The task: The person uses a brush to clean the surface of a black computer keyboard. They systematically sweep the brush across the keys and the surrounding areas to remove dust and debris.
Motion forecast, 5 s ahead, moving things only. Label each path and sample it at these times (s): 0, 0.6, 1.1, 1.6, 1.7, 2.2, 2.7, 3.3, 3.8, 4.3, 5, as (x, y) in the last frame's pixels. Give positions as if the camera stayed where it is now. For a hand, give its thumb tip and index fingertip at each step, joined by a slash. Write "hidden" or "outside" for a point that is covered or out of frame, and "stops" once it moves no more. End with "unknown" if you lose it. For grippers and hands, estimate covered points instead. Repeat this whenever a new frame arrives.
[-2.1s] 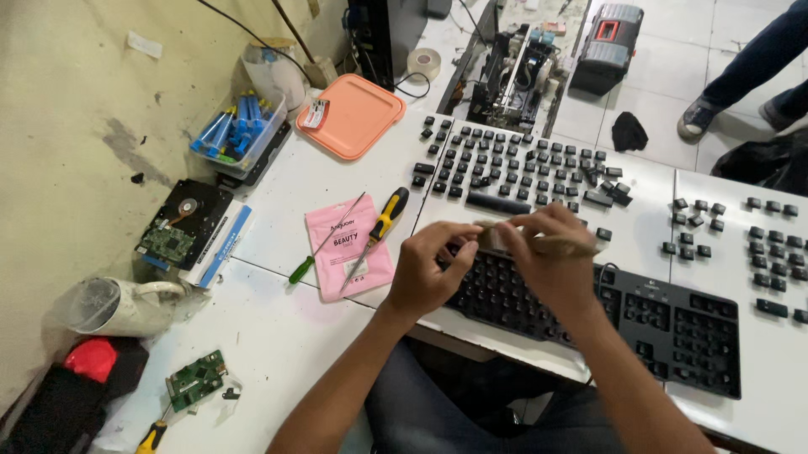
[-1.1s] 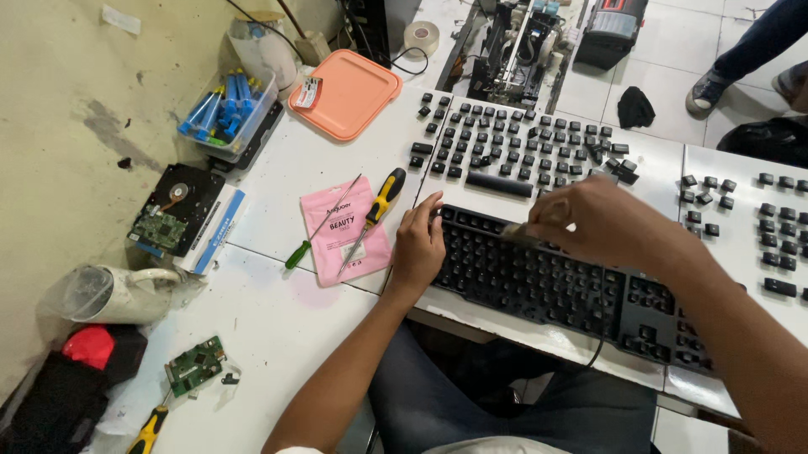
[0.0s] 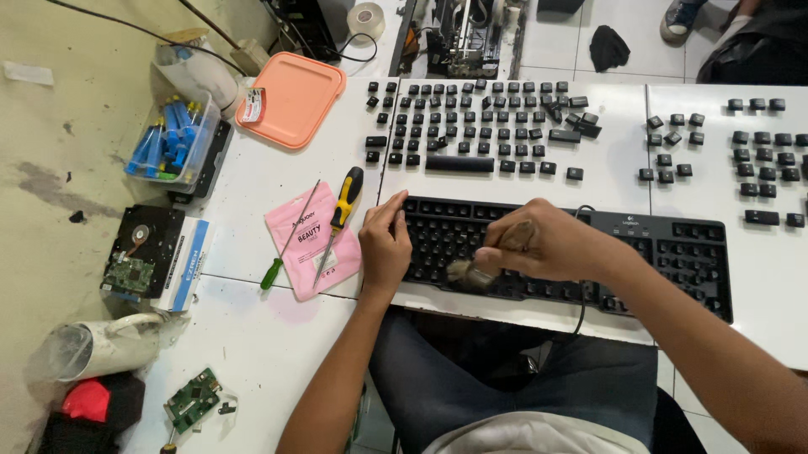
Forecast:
wooden-handled paintbrush: (492, 255) (454, 228) (440, 245) (427, 253) (419, 270) (420, 261) (458, 218) (453, 214) (449, 218) (430, 248) (447, 224)
right hand: (482, 257)/(489, 267) (446, 207)/(459, 228) (415, 227)/(444, 254) (411, 232)/(434, 258) (398, 261)/(424, 273) (404, 251)/(429, 266) (442, 194)/(464, 218) (431, 196)/(455, 219) (433, 189)/(441, 227) (411, 223)/(431, 256) (425, 223)/(447, 238)

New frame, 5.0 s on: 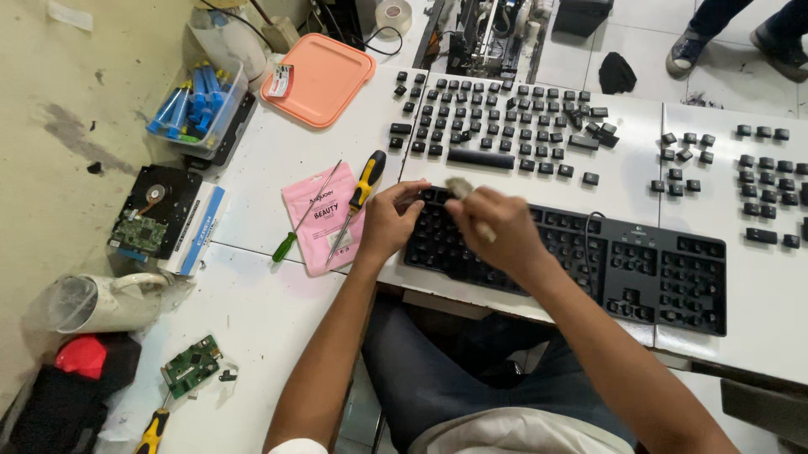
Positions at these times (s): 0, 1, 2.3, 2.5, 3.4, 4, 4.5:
wooden-handled paintbrush: (471, 211) (494, 266) (513, 255) (508, 271) (648, 248) (631, 304) (644, 288)
left hand: (423, 204)/(431, 183) (443, 205)/(444, 190) (432, 200)/(445, 194) (431, 199)/(446, 193) (429, 203)/(443, 192) (539, 300)/(560, 268) (540, 300)/(559, 268)
right hand: (450, 207)/(469, 225) (477, 267)/(499, 285) (481, 248)/(521, 276) (487, 274)/(527, 291) (631, 218)/(652, 255) (621, 329)/(614, 309) (628, 300)/(626, 292)

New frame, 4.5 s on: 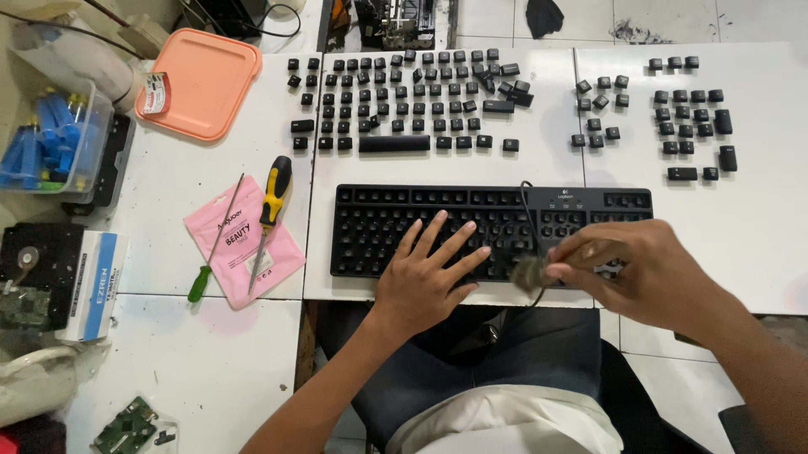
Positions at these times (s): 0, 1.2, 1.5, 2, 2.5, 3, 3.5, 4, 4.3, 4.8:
wooden-handled paintbrush: (566, 262) (523, 218) (375, 191) (530, 189) (639, 197) (612, 226) (591, 233) (635, 293) (648, 258) (621, 293)
left hand: (477, 285)/(488, 250) (476, 284)/(487, 247) (469, 288)/(472, 240) (480, 289)/(478, 240) (477, 287)/(474, 237) (551, 287)/(561, 219) (554, 287)/(537, 231) (550, 287)/(528, 250) (552, 280)/(524, 255) (551, 288)/(518, 255)
right hand: (551, 278)/(550, 269) (515, 230)/(509, 223) (364, 199)/(363, 192) (526, 190)/(526, 199) (625, 209)/(626, 201) (594, 238)/(597, 231) (579, 246)/(573, 240) (627, 304)/(611, 295) (633, 275)/(623, 246) (611, 293)/(603, 299)

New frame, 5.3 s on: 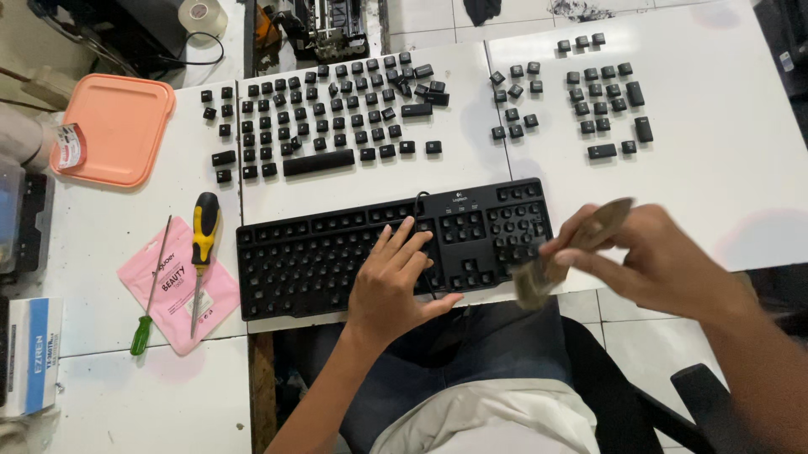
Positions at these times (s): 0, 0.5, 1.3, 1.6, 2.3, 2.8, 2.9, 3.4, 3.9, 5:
wooden-handled paintbrush: (571, 251) (524, 222) (564, 258) (553, 231) (554, 240) (532, 256) (541, 203) (501, 183) (495, 195) (542, 207)
right hand: (558, 259)/(548, 257) (514, 231)/(515, 224) (553, 265)/(551, 269) (549, 238)/(542, 239) (549, 253)/(535, 255) (526, 270)/(522, 269) (530, 216)/(520, 203) (491, 201)/(495, 195) (492, 215)/(499, 210) (532, 218)/(527, 212)

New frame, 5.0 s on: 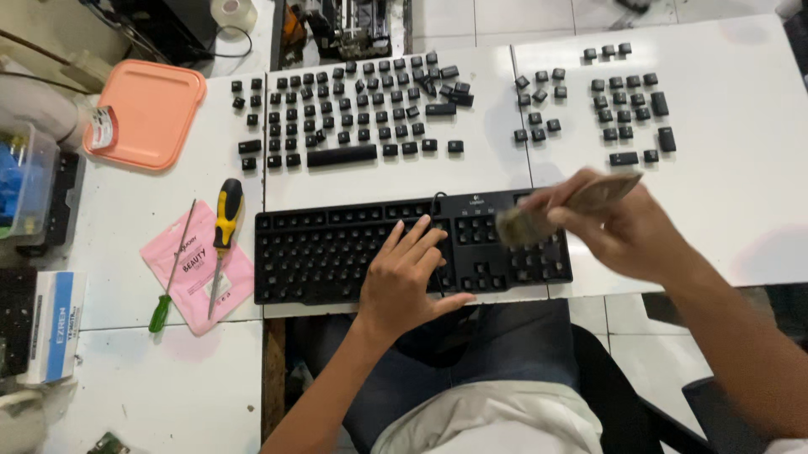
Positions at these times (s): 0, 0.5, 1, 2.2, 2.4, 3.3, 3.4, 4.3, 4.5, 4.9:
wooden-handled paintbrush: (566, 207) (545, 216) (511, 235) (500, 262) (466, 249) (478, 268) (506, 228) (559, 249) (584, 253) (574, 270)
left hand: (476, 297)/(440, 267) (475, 297)/(440, 267) (469, 296)/(441, 266) (457, 295)/(429, 276) (457, 289)/(425, 280) (459, 294)/(432, 275) (462, 297)/(444, 258) (465, 301)/(459, 253) stops
right hand: (555, 217)/(549, 212) (535, 223)/(522, 220) (500, 240)/(497, 243) (484, 276)/(494, 275) (448, 258)/(455, 247) (467, 274)/(466, 272) (496, 230)/(494, 227) (541, 259)/(541, 250) (568, 263)/(586, 265) (549, 278)/(560, 291)

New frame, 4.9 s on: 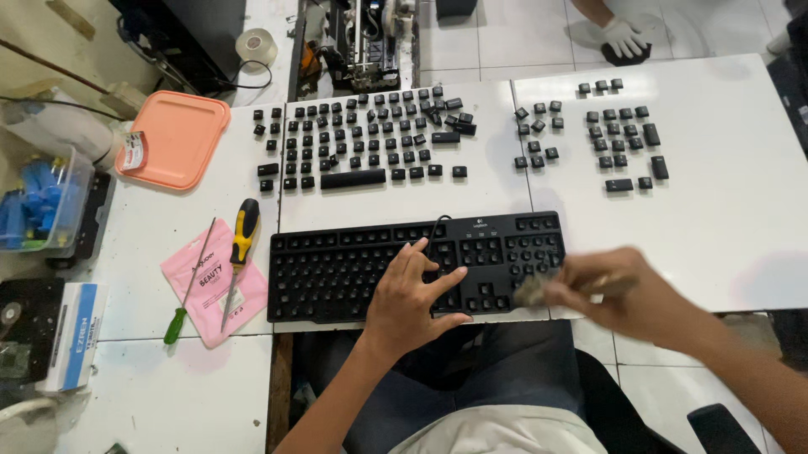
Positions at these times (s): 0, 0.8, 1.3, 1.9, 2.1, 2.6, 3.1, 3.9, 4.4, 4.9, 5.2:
wooden-handled paintbrush: (573, 289) (580, 245) (566, 277) (572, 256) (577, 220) (577, 217) (606, 229) (535, 247) (490, 258) (496, 302) (551, 247)
right hand: (549, 296)/(560, 310) (556, 251)/(568, 258) (541, 272)/(557, 275) (547, 256)/(545, 258) (549, 218)/(559, 230) (550, 209)/(565, 220) (576, 221)/(585, 224) (507, 244)/(507, 248) (468, 264)/(484, 272) (475, 312)/(500, 322) (523, 241)/(542, 257)

